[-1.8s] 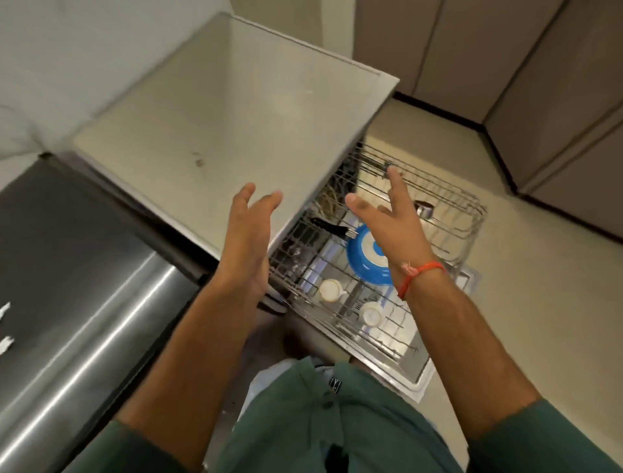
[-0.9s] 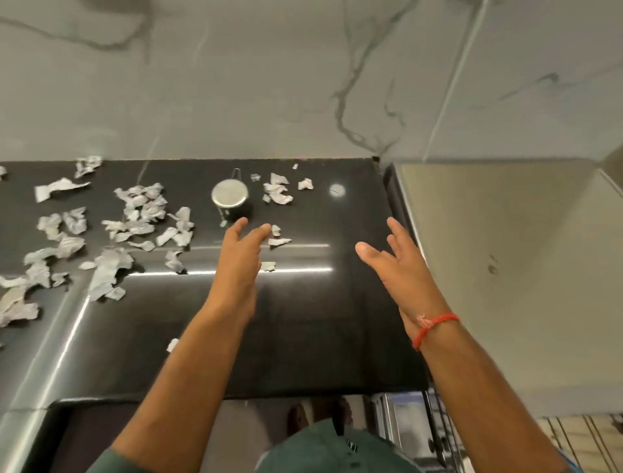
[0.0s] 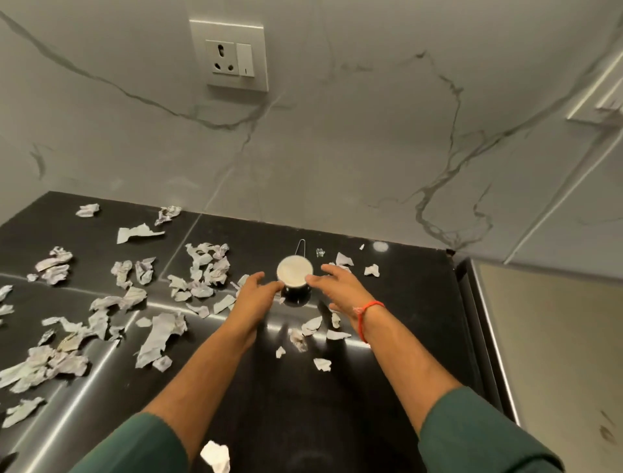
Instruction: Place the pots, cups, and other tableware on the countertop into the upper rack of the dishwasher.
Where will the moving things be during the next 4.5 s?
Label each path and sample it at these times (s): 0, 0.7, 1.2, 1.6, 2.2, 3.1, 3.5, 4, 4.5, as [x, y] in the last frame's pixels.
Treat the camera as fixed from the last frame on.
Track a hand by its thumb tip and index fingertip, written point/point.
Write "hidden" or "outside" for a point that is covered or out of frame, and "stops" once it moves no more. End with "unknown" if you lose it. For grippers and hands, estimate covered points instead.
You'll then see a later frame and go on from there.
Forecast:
small steel pot with wire handle: [295, 276] [298, 277] [346, 313] [461, 399] outside outside outside outside outside
left hand: [283, 283]/[265, 273] [280, 289]/[282, 267] [322, 332]/[343, 313] [462, 425]/[490, 379] outside outside outside outside outside
right hand: [306, 279]/[320, 266] [290, 280]/[307, 267] [346, 301]/[358, 309] [482, 383]/[461, 372] outside outside outside outside outside

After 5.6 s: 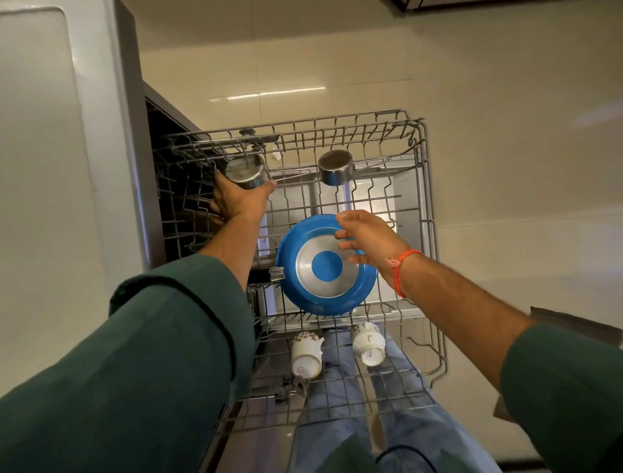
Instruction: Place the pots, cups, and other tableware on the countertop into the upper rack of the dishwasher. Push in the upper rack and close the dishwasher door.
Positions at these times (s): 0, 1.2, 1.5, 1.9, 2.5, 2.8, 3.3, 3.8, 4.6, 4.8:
left hand: [275, 182]/[219, 173] [406, 382]/[363, 359] [448, 416]/[399, 381] [455, 375]/[409, 348] [557, 420]/[484, 397] outside/[569, 463] outside/[515, 451] [572, 387]/[541, 364] [466, 359]/[454, 342] [458, 339]/[452, 326]
right hand: [338, 215]/[336, 217] [536, 415]/[492, 367] [598, 450]/[536, 385] [588, 365]/[532, 316] outside/[584, 280] outside/[589, 324] outside/[541, 322] [555, 203]/[493, 213] [461, 206]/[436, 201] [449, 204]/[433, 197]

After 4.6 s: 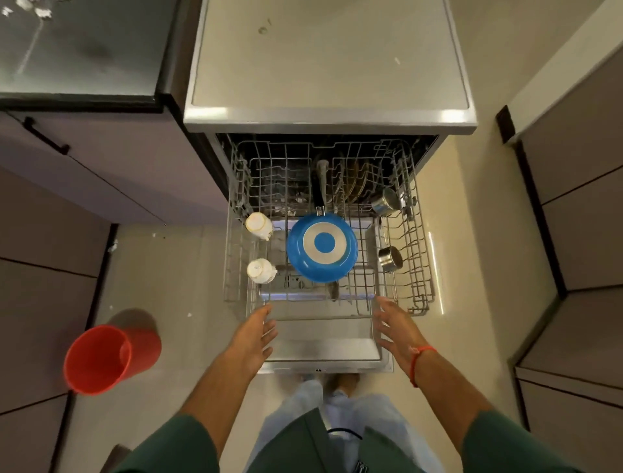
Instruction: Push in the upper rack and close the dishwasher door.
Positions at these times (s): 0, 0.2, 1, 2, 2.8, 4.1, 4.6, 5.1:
upper wire dishwasher rack: [326, 229] [326, 229] [325, 247] [323, 189] [321, 154] [321, 142] stops
left hand: [272, 306]/[274, 311] [280, 308]/[282, 315] [280, 303]/[294, 310] [295, 244]/[303, 243] [290, 181]/[294, 184] [292, 235]/[294, 245] [290, 309]/[298, 316] [277, 371]/[288, 379]
right hand: [380, 296]/[377, 298] [375, 306]/[375, 308] [404, 299]/[396, 306] [387, 238]/[382, 235] [375, 192]/[368, 189] [355, 233]/[365, 209] [361, 307]/[372, 293] [360, 363]/[361, 366]

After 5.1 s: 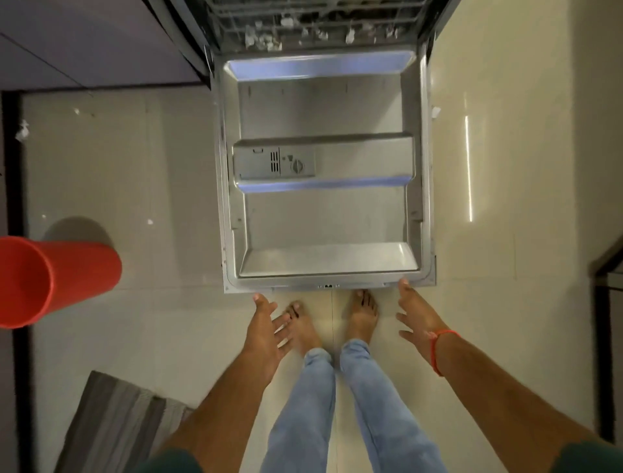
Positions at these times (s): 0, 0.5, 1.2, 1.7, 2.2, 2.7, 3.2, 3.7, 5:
stainless steel dishwasher door: [326, 168] [326, 168] [325, 197] [328, 179] [337, 129] outside outside outside outside
left hand: [260, 293]/[281, 302] [266, 298]/[295, 305] [265, 284]/[292, 279] [249, 297]/[291, 295] [181, 197]/[255, 197] outside unknown
right hand: [400, 276]/[398, 280] [384, 279]/[371, 296] [396, 265]/[376, 271] [439, 284]/[397, 280] [598, 198]/[465, 188] unknown

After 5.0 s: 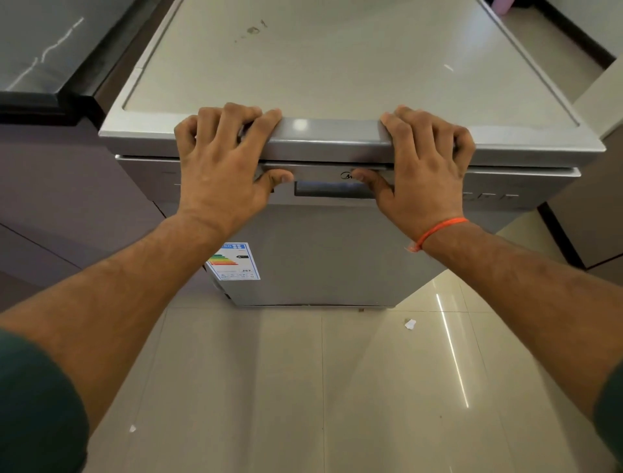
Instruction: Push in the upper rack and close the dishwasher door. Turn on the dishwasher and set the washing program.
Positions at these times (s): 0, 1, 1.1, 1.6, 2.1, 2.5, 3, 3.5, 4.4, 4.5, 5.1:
stainless steel dishwasher door: [331, 229] [336, 245] stops
left hand: [292, 169]/[266, 112] [271, 203]/[262, 108] [277, 188]/[246, 82] unknown
right hand: [357, 164]/[393, 118] [358, 188]/[385, 116] [360, 171]/[395, 85] unknown

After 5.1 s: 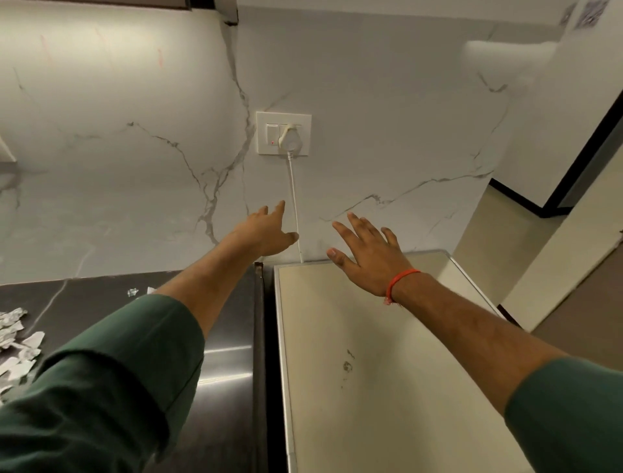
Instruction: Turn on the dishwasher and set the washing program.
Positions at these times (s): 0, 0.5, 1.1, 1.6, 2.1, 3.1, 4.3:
left hand: [296, 233]/[280, 197] [332, 308]/[308, 261] [360, 441]/[337, 381] outside outside outside outside
right hand: [333, 249]/[338, 220] [381, 307]/[383, 272] [405, 427]/[404, 380] outside outside outside outside

